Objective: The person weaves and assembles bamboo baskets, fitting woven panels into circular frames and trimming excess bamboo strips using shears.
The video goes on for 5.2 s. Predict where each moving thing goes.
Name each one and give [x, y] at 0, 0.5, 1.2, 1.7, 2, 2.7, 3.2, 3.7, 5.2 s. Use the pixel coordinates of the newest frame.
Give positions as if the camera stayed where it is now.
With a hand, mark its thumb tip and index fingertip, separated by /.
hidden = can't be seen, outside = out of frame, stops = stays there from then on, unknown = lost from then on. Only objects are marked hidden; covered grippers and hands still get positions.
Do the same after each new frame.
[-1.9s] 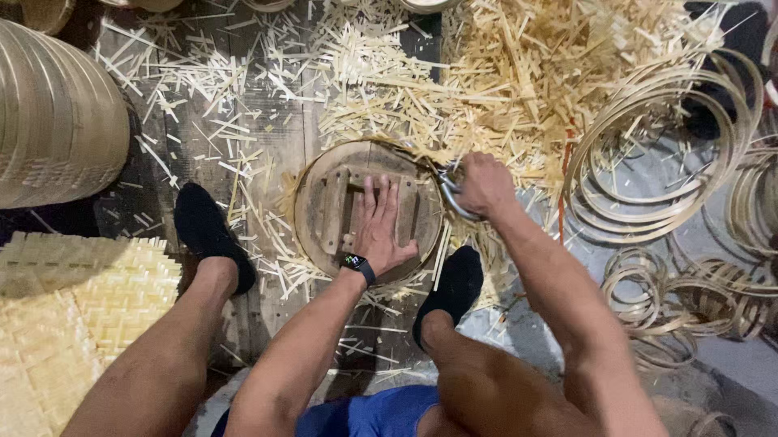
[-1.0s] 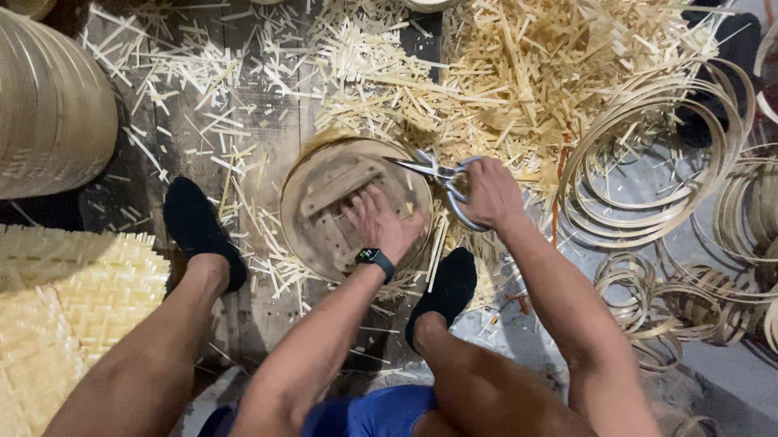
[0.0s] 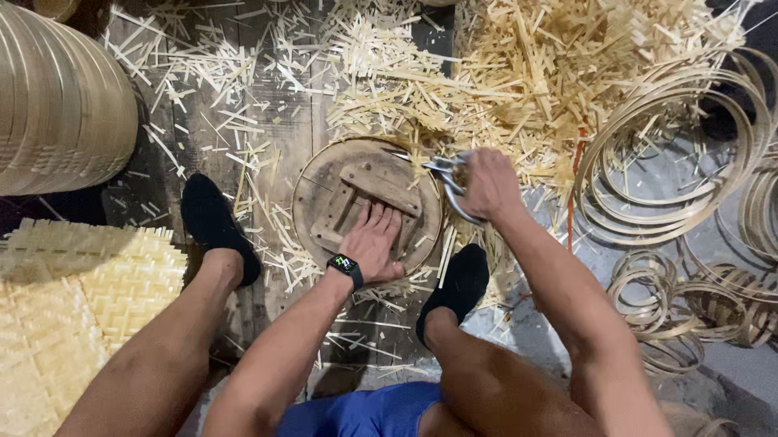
metal shears: [446, 174] [453, 175] [440, 173] [459, 182] [459, 178] [546, 183] stops
round wooden mold with handle frame: [367, 210] [366, 210] [362, 208] [365, 211] [367, 214] [371, 221] [371, 221] [366, 222] [410, 166]
round woven bamboo tray: [367, 211] [366, 211] [362, 209] [365, 212] [367, 214] [369, 222] [368, 218] [366, 220] [407, 163]
left hand: [399, 265]/[394, 210] [379, 278]/[392, 223] [412, 228]/[372, 172] [399, 261]/[406, 194] [382, 276]/[412, 209] [416, 160]/[406, 158] [364, 130]/[345, 153] [320, 164]/[310, 165] [340, 154]/[332, 155]
right hand: [452, 181]/[471, 164] [460, 185]/[478, 169] [447, 186]/[464, 172] [465, 197]/[482, 181] [471, 184]/[486, 186] [436, 221]/[439, 223] [436, 234]/[445, 234] [432, 241]/[439, 237] [501, 158]/[495, 142]

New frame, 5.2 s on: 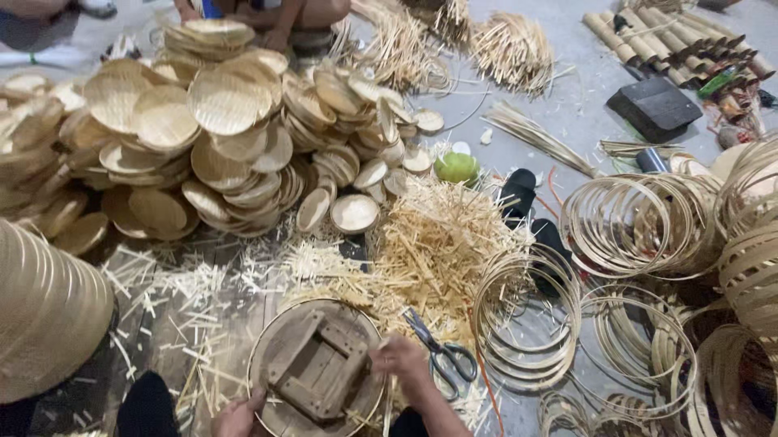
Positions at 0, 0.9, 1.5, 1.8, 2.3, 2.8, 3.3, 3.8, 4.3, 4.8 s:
round wooden mold with handle frame: [319, 369] [373, 398] [328, 378] [307, 368] [273, 353] stops
round woven bamboo tray: [317, 374] [258, 329] [296, 373] [284, 371] [289, 337] [272, 395] [274, 397] [281, 396] [291, 401] [289, 391]
left hand: [260, 378]/[252, 382] [192, 325]/[190, 329] [230, 338]/[224, 350] [296, 347]/[283, 343] [278, 420]/[287, 402] outside outside outside [303, 338]/[302, 327] [272, 342]/[268, 323]
right hand: [381, 353]/[378, 345] [403, 368]/[376, 365] [370, 435]/[371, 436] outside [370, 434]/outside [328, 345]/[331, 332] [328, 332]/[330, 331] [330, 322]/[332, 320] [344, 324]/[338, 325] [386, 370]/[386, 366]

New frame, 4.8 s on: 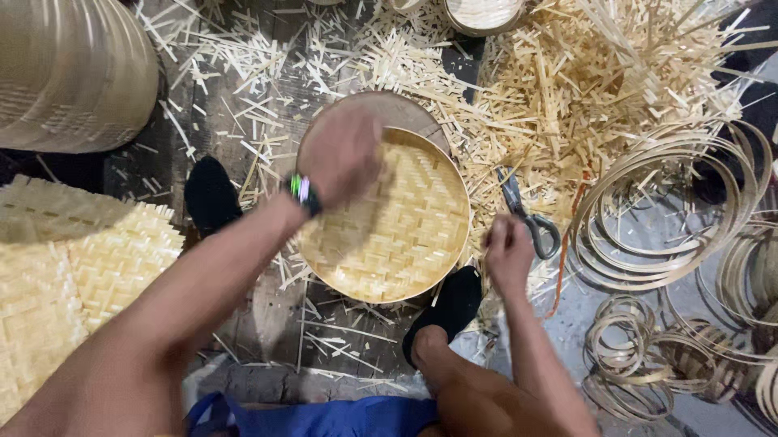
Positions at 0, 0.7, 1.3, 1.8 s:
round woven bamboo tray: [384, 216] outside outside outside
left hand: [373, 157]/[370, 131] outside outside outside
right hand: [495, 223]/[495, 218] [459, 254]/[459, 251] [461, 241]/[462, 238] [458, 233]/[457, 230]

